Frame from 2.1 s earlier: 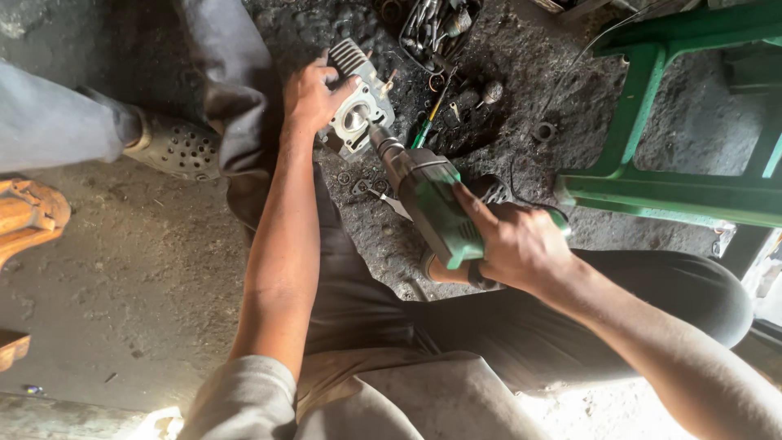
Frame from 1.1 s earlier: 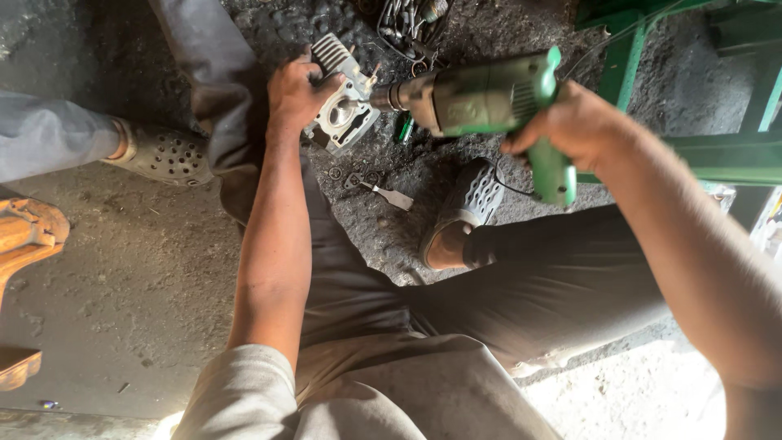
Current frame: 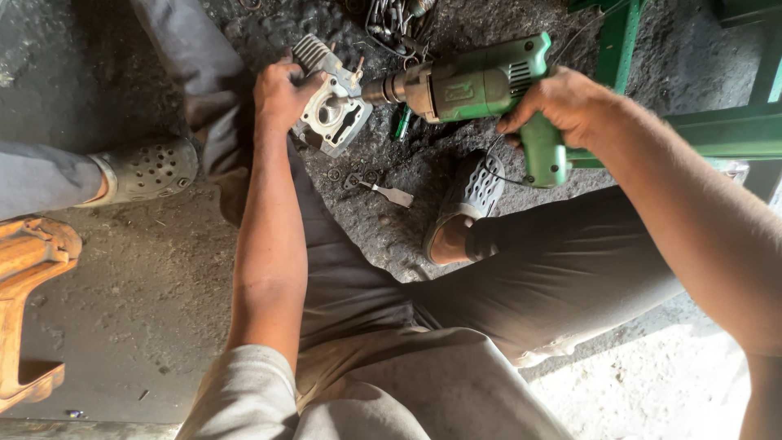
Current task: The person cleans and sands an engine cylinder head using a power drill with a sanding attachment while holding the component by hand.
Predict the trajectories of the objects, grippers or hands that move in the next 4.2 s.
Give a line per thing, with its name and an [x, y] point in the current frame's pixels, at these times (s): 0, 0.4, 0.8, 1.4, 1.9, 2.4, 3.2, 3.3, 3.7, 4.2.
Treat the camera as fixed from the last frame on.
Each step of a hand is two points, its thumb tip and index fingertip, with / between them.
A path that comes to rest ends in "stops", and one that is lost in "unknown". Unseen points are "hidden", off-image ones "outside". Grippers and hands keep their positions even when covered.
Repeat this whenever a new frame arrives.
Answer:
green power drill: [474, 88] [477, 88] [413, 133] [408, 77] [454, 74] [429, 126] [422, 145] [418, 140] [390, 163] [388, 163]
finned metal engine cylinder head: [329, 101] [328, 103] [323, 98] [322, 105] [317, 101] [315, 99] [314, 96] [312, 94] stops
left hand: [324, 78]/[305, 88] [325, 78]/[304, 92] [316, 71]/[300, 82] [304, 71]/[296, 73] [289, 58]/[272, 59] [274, 51]/[259, 57] [270, 42]/[253, 52] stops
right hand: [505, 126]/[507, 113] [508, 120]/[505, 108] [482, 166]/[450, 101] [469, 113]/[452, 54] [493, 121]/[520, 73] [475, 114]/[429, 101] [460, 146]/[416, 137] [455, 143]/[412, 131] [425, 169]/[394, 152] [430, 184]/[388, 152]

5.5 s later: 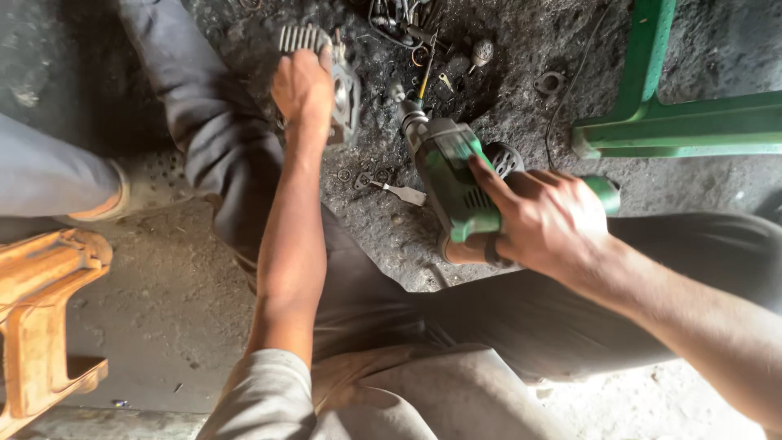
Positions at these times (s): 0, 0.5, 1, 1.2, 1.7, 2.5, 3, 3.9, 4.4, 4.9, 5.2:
green power drill: [455, 177] [424, 178] [401, 172] [394, 172] [381, 165] [355, 52] [387, 70] [393, 146] [402, 107] [421, 137] [428, 162]
finned metal engine cylinder head: [325, 86] [324, 83] [318, 84] [316, 84] [314, 84] [279, 96] [291, 104] [308, 111] [309, 112] [303, 107] [306, 107]
left hand: [322, 54]/[319, 77] [339, 37]/[320, 39] [336, 28]/[333, 28] [333, 35]/[331, 38] [330, 61]/[317, 72] [260, 52]/[248, 66] [286, 72]/[269, 95] [299, 55]/[276, 77] [306, 54]/[279, 72] [292, 42]/[268, 62] [291, 46]/[268, 70]
right hand: [480, 235]/[477, 156] [472, 242]/[445, 160] [441, 193]/[409, 154] [430, 195]/[394, 159] [447, 197]/[401, 128] [407, 98]/[395, 41] [427, 115]/[431, 70] [461, 180]/[417, 108] [461, 155]/[431, 87] [477, 165]/[457, 109] [454, 158]/[418, 148]

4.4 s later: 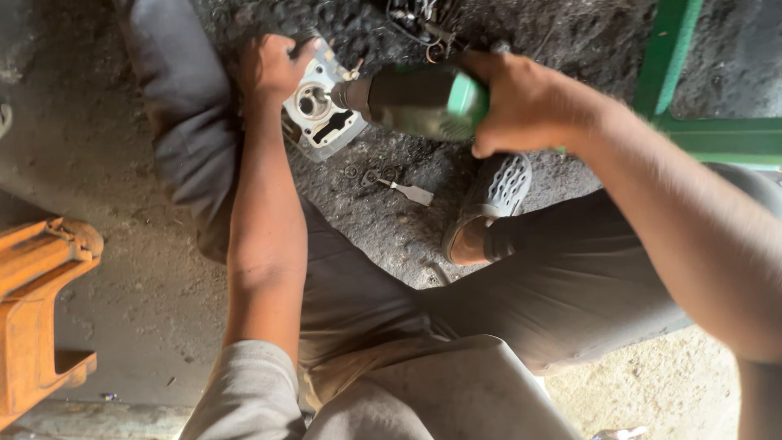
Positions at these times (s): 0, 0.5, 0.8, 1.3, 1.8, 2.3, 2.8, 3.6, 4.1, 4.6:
green power drill: [422, 100] [435, 131] [443, 156] [438, 144] [434, 145] [413, 183] [400, 193] [441, 105] [461, 83] [435, 132]
finned metal engine cylinder head: [318, 103] [311, 97] [314, 97] [316, 98] [318, 98] [319, 96] [334, 99] [328, 103] [324, 103] [321, 104]
left hand: [317, 43]/[288, 60] [301, 29]/[276, 50] [300, 34]/[276, 57] [292, 29]/[265, 42] [288, 27]/[257, 37] [285, 24]/[255, 29] [310, 37]/[289, 50] [331, 63]/[305, 86] [320, 55]/[284, 81] [314, 49]/[286, 79]
right hand: [481, 150]/[452, 80] [492, 161]/[473, 103] [470, 153]/[433, 142] [469, 155]/[431, 136] [469, 154]/[424, 134] [449, 195]/[409, 166] [427, 227]/[405, 161] [492, 155]/[464, 97] [495, 125]/[485, 113] [490, 180]/[469, 126]

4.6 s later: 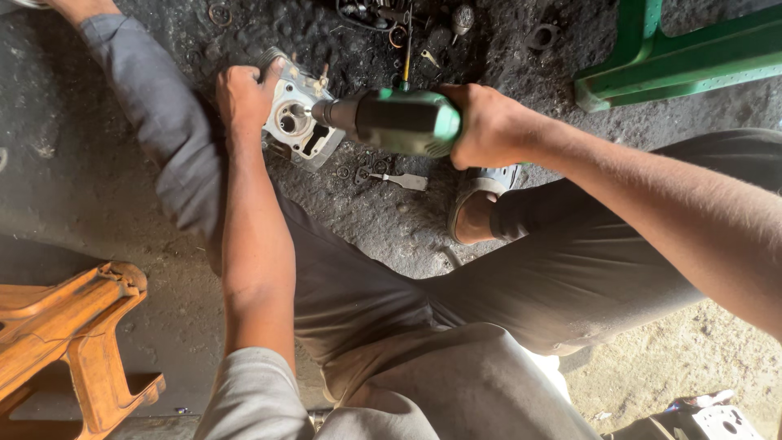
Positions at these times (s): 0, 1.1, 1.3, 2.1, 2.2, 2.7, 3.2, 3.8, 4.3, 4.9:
green power drill: [401, 121] [427, 138] [421, 147] [398, 189] [397, 187] [376, 187] [395, 140] [418, 84] [419, 90] [413, 150]
finned metal engine cylinder head: [299, 114] [302, 114] [306, 112] [306, 112] [306, 112] [307, 112] [323, 114] [320, 106] [301, 111] [292, 110]
left hand: [281, 62]/[260, 96] [267, 52]/[251, 78] [266, 52]/[244, 70] [260, 48]/[242, 66] [261, 50]/[240, 64] [261, 54]/[250, 71] [315, 55]/[299, 69] [326, 63]/[297, 70] [281, 55]/[257, 83] [261, 44]/[244, 81]
right hand: [465, 160]/[436, 107] [462, 122]/[412, 128] [461, 140]/[411, 148] [434, 206]/[392, 181] [435, 205]/[391, 180] [425, 215]/[390, 150] [465, 174]/[423, 120] [473, 139]/[454, 62] [461, 137]/[467, 82] [442, 152]/[408, 136]

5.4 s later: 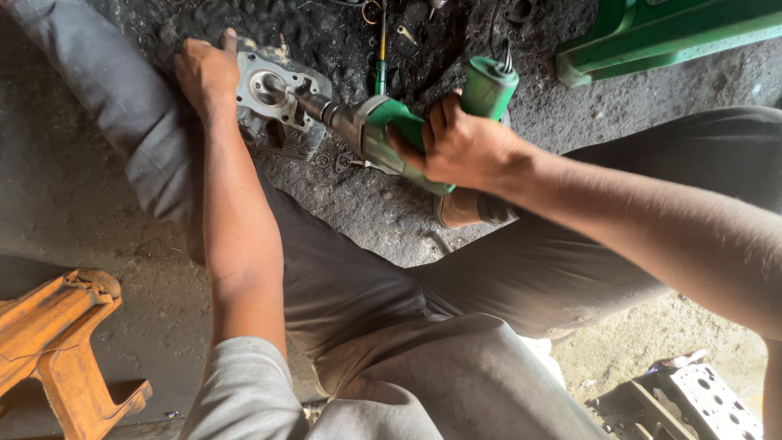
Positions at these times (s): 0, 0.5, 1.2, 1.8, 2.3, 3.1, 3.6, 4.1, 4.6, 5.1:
green power drill: [397, 139] [358, 191] [419, 101] [392, 115] [384, 175] [402, 143] [383, 160] [395, 160] [421, 129] [417, 183]
finned metal engine cylinder head: [279, 100] [291, 100] [300, 105] [294, 108] [299, 109] [306, 112] [298, 110] [299, 107] [282, 103] [294, 89]
left hand: [231, 32]/[205, 50] [242, 39]/[229, 62] [249, 52]/[241, 76] [242, 79]/[228, 86] [248, 82]/[236, 89] [246, 83]/[234, 90] [245, 84]/[234, 92] [243, 82]/[233, 90] [242, 80]/[237, 90] [240, 84]/[242, 91]
right hand: [434, 137]/[388, 124] [419, 216]/[381, 155] [479, 158]/[468, 108] [454, 175]/[432, 108] [437, 212]/[395, 142] [438, 214]/[429, 106] [434, 202]/[396, 127] [455, 203]/[424, 127] [464, 192]/[453, 97] [477, 232]/[461, 155]

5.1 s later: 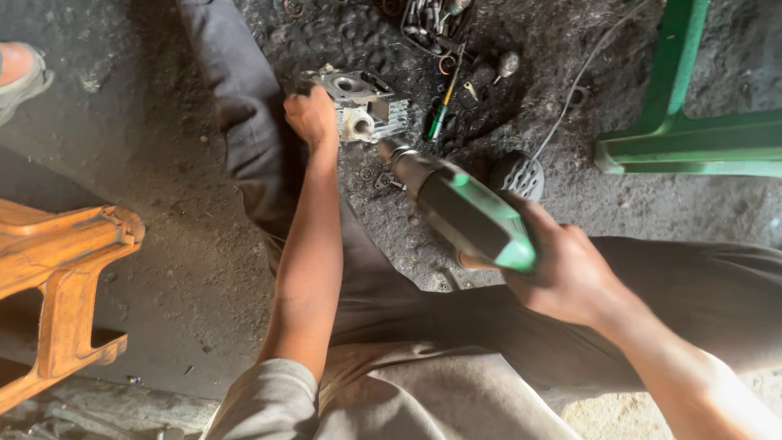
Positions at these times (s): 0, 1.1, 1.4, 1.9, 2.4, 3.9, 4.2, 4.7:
green power drill: [464, 213] [487, 171] [481, 198] [439, 234] [498, 171] [497, 149] [483, 188] [410, 228]
left hand: [314, 90]/[313, 96] [319, 100]/[318, 99] [307, 94]/[314, 90] [312, 97]/[320, 95] [322, 100]/[318, 105] [318, 105]/[316, 104] [292, 95]/[300, 92] [286, 96]/[294, 97]
right hand: [512, 270]/[511, 198] [531, 227]/[518, 201] [520, 245]/[507, 183] [505, 276]/[472, 202] [545, 223]/[535, 194] [552, 185]/[545, 178] [520, 238]/[504, 183] [460, 273]/[442, 197]

